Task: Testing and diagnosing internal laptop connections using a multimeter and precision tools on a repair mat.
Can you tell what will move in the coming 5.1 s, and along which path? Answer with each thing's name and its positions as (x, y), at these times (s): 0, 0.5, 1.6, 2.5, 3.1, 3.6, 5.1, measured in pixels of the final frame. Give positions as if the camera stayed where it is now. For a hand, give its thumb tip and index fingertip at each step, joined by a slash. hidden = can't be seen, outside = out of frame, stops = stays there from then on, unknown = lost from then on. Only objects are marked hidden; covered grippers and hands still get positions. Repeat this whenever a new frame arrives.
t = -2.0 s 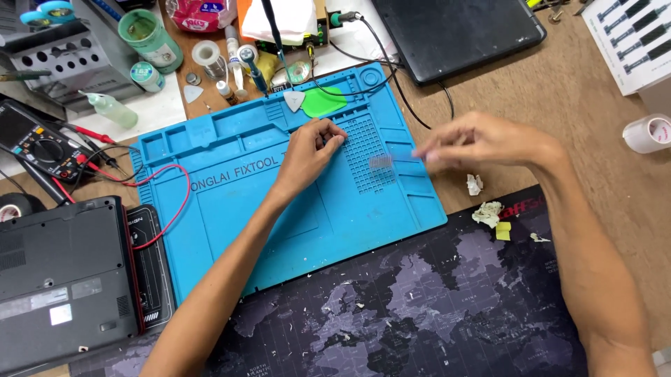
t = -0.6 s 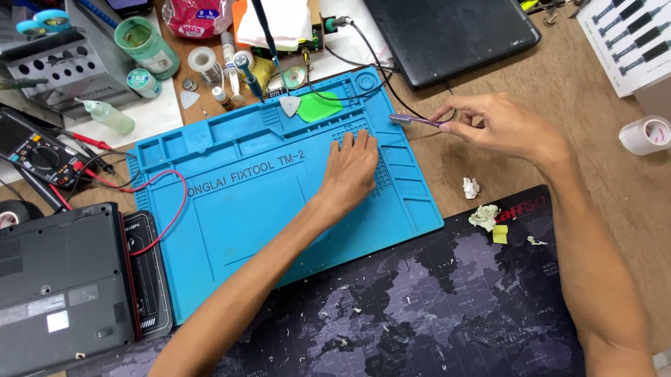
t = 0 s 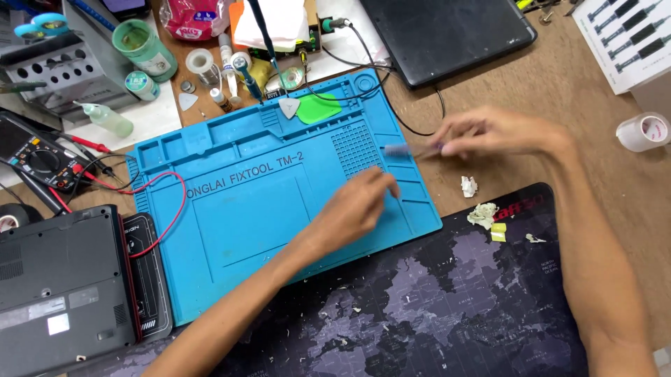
purple toothbrush: (421, 151) (417, 135) (400, 145) (438, 182) (388, 169) (407, 148) (381, 140)
left hand: (376, 196)/(392, 195) (346, 155)/(358, 155) (340, 143)/(351, 144) (341, 145)/(351, 147) (304, 140)/(315, 135) stops
right hand: (450, 155)/(436, 156) (434, 141)/(426, 141) (424, 162)/(410, 156) (459, 169)/(439, 172) (410, 177)/(401, 170) (415, 155)/(407, 147) (389, 155)/(381, 148)

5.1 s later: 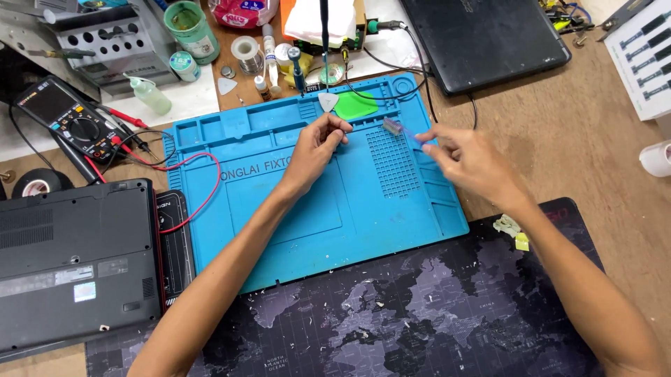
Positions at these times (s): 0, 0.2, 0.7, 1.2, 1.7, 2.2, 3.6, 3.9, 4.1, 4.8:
purple toothbrush: (417, 139) (418, 136) (413, 130) (421, 119) (433, 113) (428, 115) (417, 153) (410, 162) (400, 223) (374, 149)
left hand: (340, 131)/(352, 127) (340, 132)/(352, 128) (339, 131)/(351, 127) (369, 135)/(372, 128) (381, 126)/(381, 126) (388, 135)/(373, 135) (326, 150)/(340, 154) (325, 148)/(337, 152) (323, 149)/(336, 154) (299, 135)/(319, 124)
right hand: (424, 155)/(416, 147) (427, 152)/(421, 145) (432, 141)/(417, 132) (432, 126)/(426, 118) (443, 120)/(435, 117) (444, 127)/(433, 121) (434, 168)/(426, 162) (427, 180)/(419, 174) (414, 209)/(406, 206) (385, 163)/(378, 154)

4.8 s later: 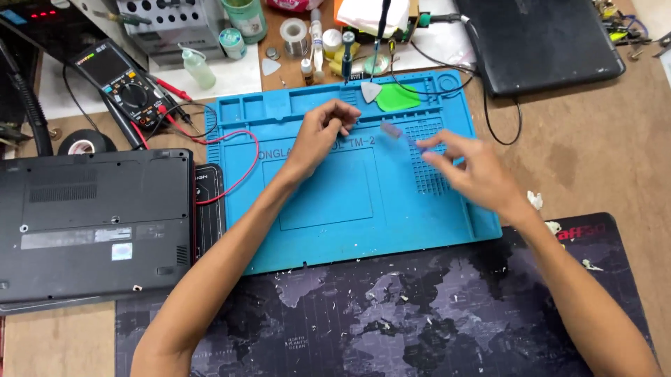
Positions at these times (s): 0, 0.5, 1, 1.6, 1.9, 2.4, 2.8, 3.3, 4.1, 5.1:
purple toothbrush: (415, 143) (424, 123) (438, 122) (411, 84) (404, 75) (434, 45) (380, 81) (359, 85) (308, 160) (330, 112)
green plastic pry card: (398, 97) (398, 97) (398, 97) (398, 97) (395, 96) (392, 88) (347, 114) (340, 178) (314, 147) (302, 152)
grey triangular opening pick: (370, 91) (370, 91) (370, 91) (375, 89) (369, 93) (352, 105) (337, 115) (331, 168) (304, 140) (301, 136)
grey triangular opening pick: hidden hidden hidden hidden hidden hidden (375, 94) (340, 104) (280, 123) (301, 122)
left hand: (337, 122)/(360, 113) (336, 123)/(359, 117) (337, 123)/(361, 116) (366, 102)/(371, 91) (358, 96)/(364, 89) (378, 104)/(371, 99) (344, 115)/(340, 93) (336, 166)/(335, 166) (305, 139)/(316, 132) (303, 137)/(300, 134)
right hand: (425, 159)/(418, 149) (446, 135)/(434, 127) (460, 135)/(453, 126) (415, 103)/(415, 103) (396, 106)/(414, 85) (409, 86)/(410, 77) (382, 97)/(383, 88) (375, 100)/(377, 87) (326, 158)/(315, 147) (364, 123)/(345, 113)

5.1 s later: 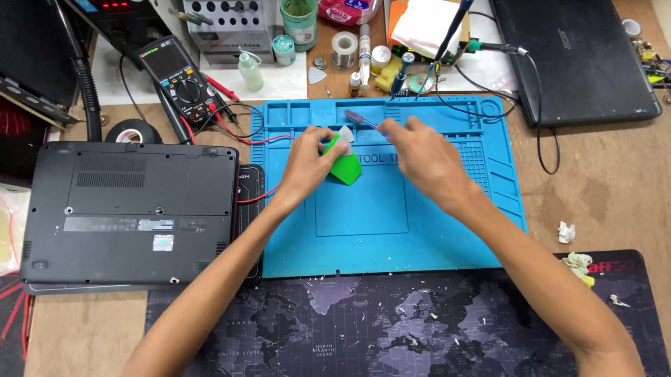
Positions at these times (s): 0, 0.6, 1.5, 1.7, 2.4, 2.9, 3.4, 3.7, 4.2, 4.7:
purple toothbrush: (377, 128) (421, 123) (449, 110) (442, 114) (496, 136) (531, 99) (485, 141) (446, 140) (439, 123) (493, 101)
green plastic pry card: (343, 163) (347, 165) (346, 169) (345, 168) (344, 170) (344, 169) (343, 169) (343, 164) (331, 141) (434, 122)
grey triangular opening pick: (343, 148) (349, 145) (350, 149) (351, 149) (351, 151) (351, 148) (350, 148) (350, 145) (327, 118) (427, 108)
grey triangular opening pick: (346, 134) (346, 132) (347, 135) (350, 140) (352, 144) (352, 140) (351, 141) (350, 137) (325, 112) hidden
left hand: (345, 148)/(341, 146) (351, 147)/(348, 146) (352, 149)/(349, 144) (354, 150)/(352, 146) (354, 147)/(352, 142) (356, 147)/(353, 144) (354, 149)/(353, 144) (354, 146)/(354, 140) (328, 119)/(319, 97) (430, 104)/(427, 95)
right hand: (411, 142)/(391, 130) (438, 141)/(431, 132) (464, 132)/(455, 121) (458, 134)/(449, 123) (509, 151)/(502, 142) (546, 124)/(540, 114) (504, 156)/(494, 141) (464, 159)/(455, 149) (456, 142)/(446, 130) (495, 129)/(493, 111)

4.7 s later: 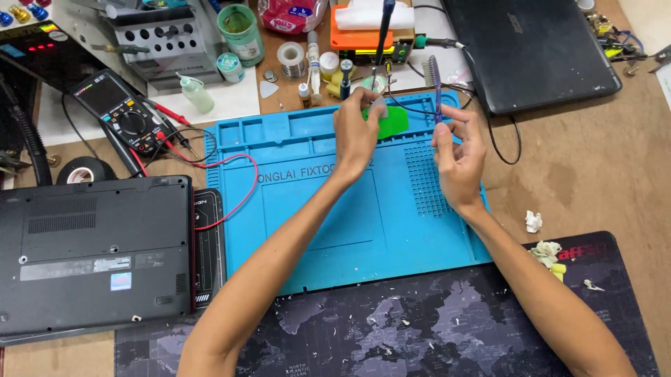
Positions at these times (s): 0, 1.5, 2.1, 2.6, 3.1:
purple toothbrush: (437, 96) (326, 106) (278, 65) (282, 63) (275, 56)
left hand: (381, 104)/(377, 96) (269, 105)/(265, 104) (270, 97)/(260, 93) (269, 90)/(262, 90) (274, 90)/(261, 92)
right hand: (443, 125)/(439, 107) (317, 128)/(316, 142) (275, 91)/(271, 63) (277, 90)/(272, 67) (269, 82)/(262, 65)

